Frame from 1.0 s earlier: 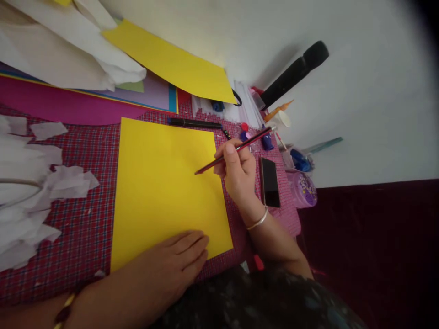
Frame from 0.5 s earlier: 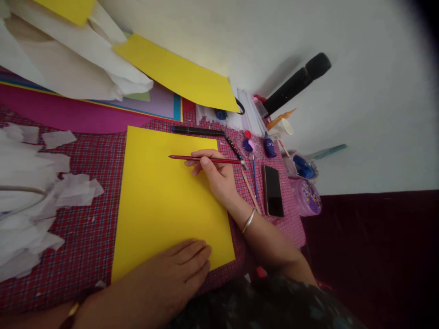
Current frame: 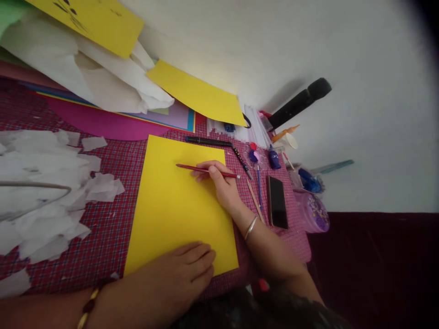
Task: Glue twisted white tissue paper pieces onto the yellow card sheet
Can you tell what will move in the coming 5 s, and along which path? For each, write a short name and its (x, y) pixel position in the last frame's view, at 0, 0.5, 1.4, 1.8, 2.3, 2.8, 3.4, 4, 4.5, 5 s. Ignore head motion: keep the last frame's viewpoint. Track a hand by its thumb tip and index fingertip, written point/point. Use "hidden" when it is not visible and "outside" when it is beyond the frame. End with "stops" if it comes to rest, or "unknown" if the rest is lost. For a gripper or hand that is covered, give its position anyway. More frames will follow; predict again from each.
yellow card sheet: (183, 201) (183, 201) (183, 201) (183, 201) (183, 201) (185, 204) (188, 207) (190, 213) stops
red pencil: (208, 171) (211, 168) (234, 165) (261, 187) (253, 182) (243, 180) (242, 180) (232, 177) (228, 198) (207, 227)
left hand: (205, 287)/(215, 269) (206, 289)/(215, 269) (205, 290)/(214, 271) (198, 288)/(212, 273) (194, 242)/(207, 225) unknown
right hand: (210, 165)/(200, 168) (217, 160)/(203, 165) (241, 158)/(227, 163) (263, 175)/(251, 188) (244, 178)/(239, 179) (237, 178)/(230, 175) (236, 174)/(230, 172) (227, 174)/(220, 173) (221, 192)/(213, 199) (194, 229)/(189, 237)

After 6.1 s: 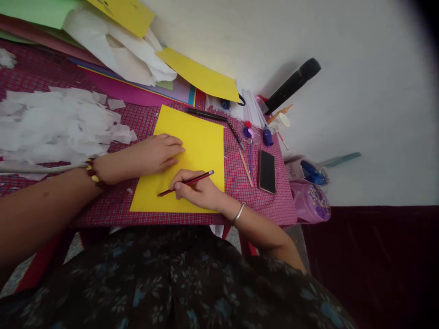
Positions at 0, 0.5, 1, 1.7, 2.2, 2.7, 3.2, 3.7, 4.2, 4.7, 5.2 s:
red pencil: (186, 184) (230, 154) (194, 184) (241, 142) (245, 138) (245, 140) (242, 138) (228, 143) (225, 144) (226, 145) (213, 139)
left hand: (176, 159)/(183, 157) (174, 158)/(182, 153) (174, 157)/(180, 154) (172, 142)/(176, 139) (151, 109)/(160, 131) unknown
right hand: (169, 189)/(169, 196) (223, 142)/(220, 157) (185, 187)/(177, 194) (239, 140)/(239, 140) (255, 134)/(245, 135) (248, 137)/(244, 141) (247, 135)/(242, 142) (223, 132)/(220, 150) (222, 131)/(217, 152) (222, 132)/(217, 152) (209, 132)/(204, 146)

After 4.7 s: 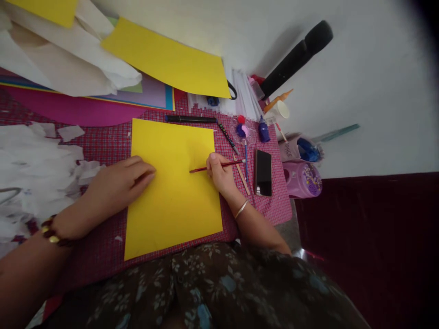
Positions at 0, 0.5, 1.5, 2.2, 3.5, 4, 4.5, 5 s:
yellow card sheet: (174, 183) (174, 183) (174, 183) (174, 183) (175, 188) (183, 197) (171, 184) (162, 175)
red pencil: (217, 166) (201, 169) (188, 158) (254, 118) (243, 104) stops
tan wooden pencil: (243, 179) (243, 179) (243, 179) (243, 179) (243, 179) (243, 179) (243, 179) (237, 164)
left hand: (152, 175)/(152, 176) (152, 174)/(152, 176) (153, 176)/(152, 179) (153, 174)/(152, 174) (145, 168)/(147, 163) unknown
right hand: (211, 153)/(209, 169) (195, 161)/(192, 171) (182, 157)/(177, 159) (251, 122)/(246, 118) (221, 194)/(216, 189) (228, 201)/(227, 193) (234, 197)/(228, 196) (241, 171)/(239, 169)

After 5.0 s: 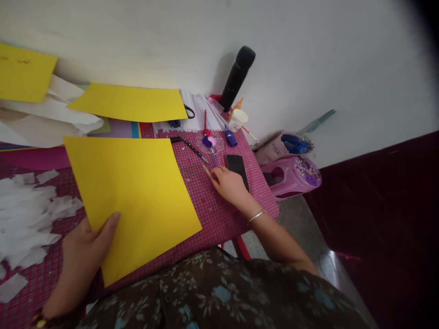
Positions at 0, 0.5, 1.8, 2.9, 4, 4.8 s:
yellow card sheet: (134, 196) hidden hidden (153, 192) stops
thin blue paintbrush: (215, 159) (215, 159) (216, 157) (199, 168) (225, 159) (218, 162)
tan wooden pencil: (209, 173) (209, 185) stops
right hand: (212, 178)/(211, 177) (211, 186)/(202, 173) (218, 170)/(218, 169) (201, 172)/(204, 168) (229, 154)/(224, 149) (215, 175)/(215, 172)

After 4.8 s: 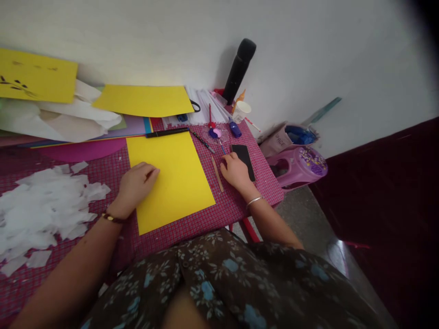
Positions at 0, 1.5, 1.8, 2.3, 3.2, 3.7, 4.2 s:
thin blue paintbrush: (224, 152) (239, 139) (237, 140) (241, 142) stops
tan wooden pencil: (217, 173) (217, 173) (217, 173) (217, 176) (215, 168) (206, 157) (207, 158)
right hand: (222, 163)/(222, 161) (245, 142)/(238, 141) (239, 143)/(235, 143) (218, 169)/(213, 167) (207, 158)/(206, 157) (197, 159)/(197, 161) (201, 160)/(195, 160)

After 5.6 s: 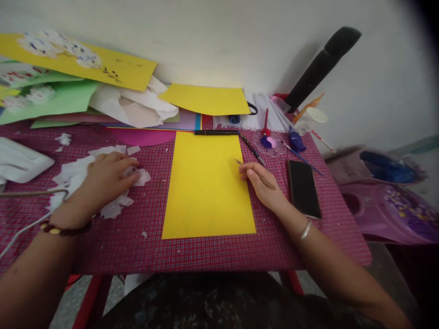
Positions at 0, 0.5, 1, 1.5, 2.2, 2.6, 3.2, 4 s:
tan wooden pencil: (256, 175) (256, 172) (253, 173) (255, 171) (278, 161) (302, 155) (276, 146) (283, 203)
small white tissue piece: hidden (137, 152) (236, 175) (243, 169) (253, 141) (216, 141) (210, 149) (196, 139)
left hand: (136, 171)/(136, 165) (141, 168)/(135, 170) (241, 177)/(231, 175) (247, 170)/(240, 168) (259, 141)/(249, 142) (220, 138)/(214, 139) (213, 146)/(208, 150) (200, 138)/(194, 140)
right hand: (247, 169)/(240, 171) (250, 167)/(243, 168) (241, 177)/(247, 175) (246, 170)/(253, 170) (274, 154)/(273, 154) (304, 143)/(287, 148) (274, 135)/(263, 142) (280, 201)/(270, 196)

